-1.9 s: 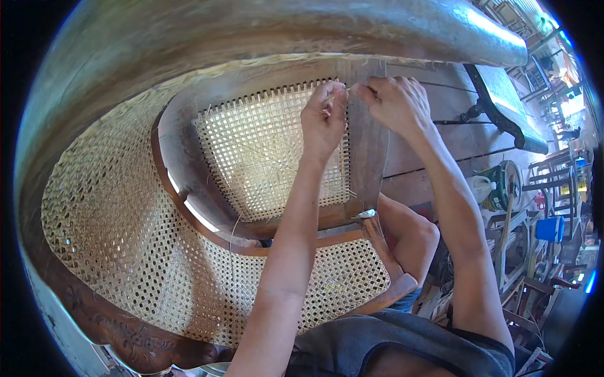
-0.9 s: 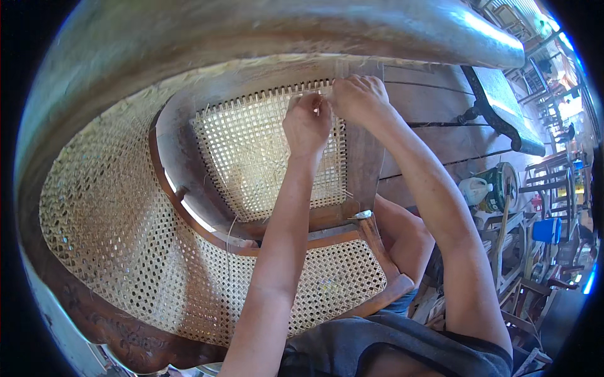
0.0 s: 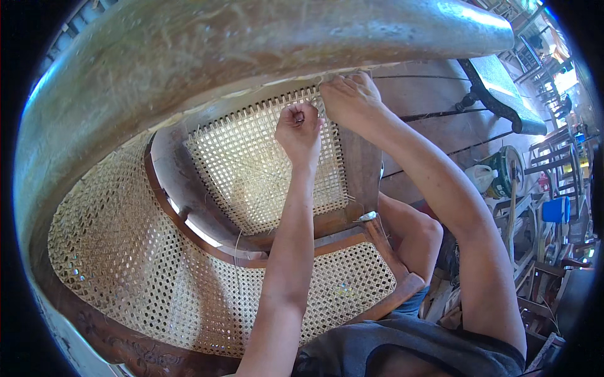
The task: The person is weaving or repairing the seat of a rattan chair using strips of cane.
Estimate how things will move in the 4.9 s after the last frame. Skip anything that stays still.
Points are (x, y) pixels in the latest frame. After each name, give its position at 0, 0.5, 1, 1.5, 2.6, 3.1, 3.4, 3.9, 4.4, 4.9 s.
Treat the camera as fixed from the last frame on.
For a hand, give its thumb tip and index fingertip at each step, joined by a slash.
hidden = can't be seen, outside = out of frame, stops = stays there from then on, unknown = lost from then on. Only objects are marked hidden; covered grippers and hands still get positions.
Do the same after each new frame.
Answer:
short cane strand: (318, 96) (319, 92) (327, 88) (324, 94) (320, 92) (322, 91) (323, 91) (317, 89) (324, 94) (328, 93)
left hand: (310, 106)/(310, 108) (316, 103)/(312, 103) (327, 89)/(328, 92) (312, 91)/(315, 95) (320, 94)/(311, 96) (317, 97)/(314, 95) (318, 95)/(315, 91) (319, 94)/(313, 94) (313, 90)/(307, 96) (325, 90)/(320, 91)
right hand: (332, 99)/(331, 99) (331, 94)/(337, 93) (339, 81)/(356, 88) (333, 96)/(344, 99) (330, 98)/(341, 105) (332, 91)/(343, 100) (337, 94)/(344, 99) (326, 87)/(341, 99) (338, 93)/(353, 112) (337, 90)/(351, 112)

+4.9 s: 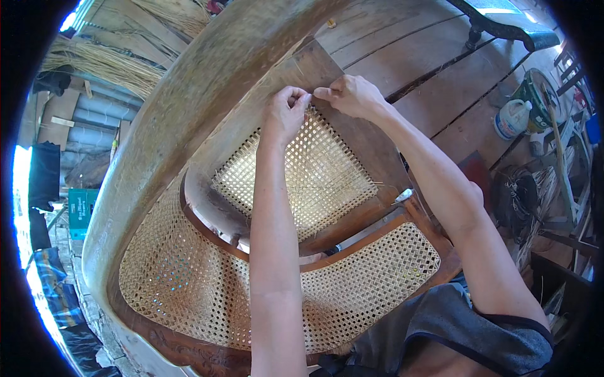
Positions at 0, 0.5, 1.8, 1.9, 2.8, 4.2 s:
thin metal weaving tool: hidden hidden (437, 173) (436, 172) (491, 244) (310, 359)
short cane strand: (311, 96) (302, 99) (293, 101) (291, 101) hidden hidden
left hand: (306, 94)/(304, 97) (302, 100)/(297, 106) (295, 95)/(290, 102) (291, 93)/(285, 101) (409, 309)/(404, 295) (305, 354)/(295, 354)
right hand: (315, 91)/(341, 103) (396, 126)/(406, 148) (422, 146)/(424, 167) (422, 146)/(424, 166) (472, 218)/(475, 221) (312, 372)/(314, 362)

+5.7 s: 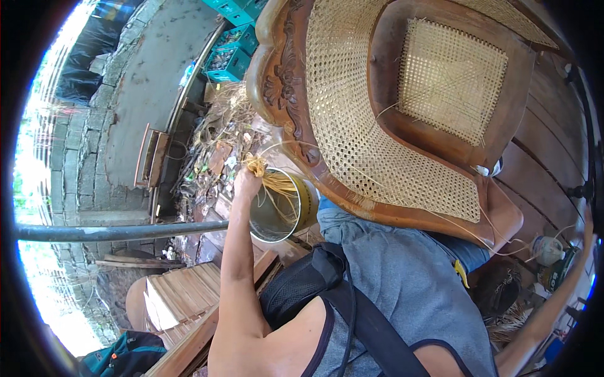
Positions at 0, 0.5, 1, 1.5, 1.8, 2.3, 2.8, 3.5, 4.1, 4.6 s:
yellow-handled snips: (460, 270) (460, 270) (460, 270) (449, 284) (493, 236) (404, 136) (406, 127) (453, 264) hidden hidden
thin metal weaving tool: hidden hidden (526, 208) hidden hidden hidden hidden hidden (406, 109) hidden
bundle of cane strips: (268, 176) (278, 185) (288, 203) (288, 203) (288, 203) (288, 203) (288, 203) (288, 203) hidden hidden
long cane strip: (444, 219) (336, 173) (481, 191) (486, 206) (486, 206) (486, 206) (486, 206) (486, 206) hidden hidden
thin cane strand end: (386, 109) (386, 109) (386, 109) (381, 111) (380, 108) (387, 115) (392, 123) (441, 159) hidden hidden
left hand: (267, 164)/(259, 165) (266, 183)/(264, 176) (322, 169)/(328, 162) (372, 101)/(371, 100) (381, 107)/(379, 110) (384, 111)/(383, 114) (392, 123)/(390, 126) (431, 129)/(434, 130) (390, 113)/(392, 114) (391, 113)/(392, 116)
right hand: (576, 193)/(579, 183) (359, 171)/(360, 170) (518, 200)/(524, 194) (451, 298)/(458, 275) (476, 246)/(477, 238) (399, 136)/(399, 138) (405, 133)/(411, 135) (447, 269)/(457, 261) (405, 113)/(406, 110) (399, 112)/(398, 108)

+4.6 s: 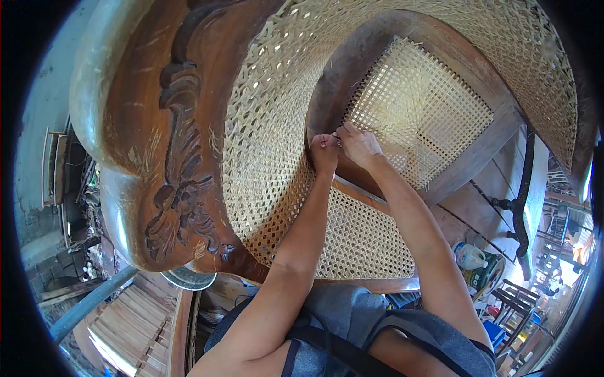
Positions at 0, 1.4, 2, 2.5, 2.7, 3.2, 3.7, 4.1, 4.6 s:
thin metal weaving tool: hidden (430, 268) (486, 315) (509, 322) (511, 321) (514, 316) (515, 307) (519, 303) (523, 299)
long cane strip: hidden (414, 254) (459, 291) (469, 286) (469, 286) (471, 275) (469, 273) (461, 264) (456, 256)
left hand: (332, 136)/(332, 139) (428, 251)/(432, 248) (463, 299)/(456, 297) (444, 275)/(435, 273) (434, 264)/(424, 263) (414, 243)/(415, 240) (416, 246)/(403, 242) (402, 237)/(391, 236) (401, 239)/(390, 238)
right hand: (344, 141)/(343, 136) (428, 268)/(430, 267) (476, 311)/(476, 311) (497, 318)/(495, 320) (499, 319)/(497, 321) (505, 313)/(504, 312) (503, 307)/(502, 307) (511, 302)/(510, 303) (516, 293)/(513, 297)

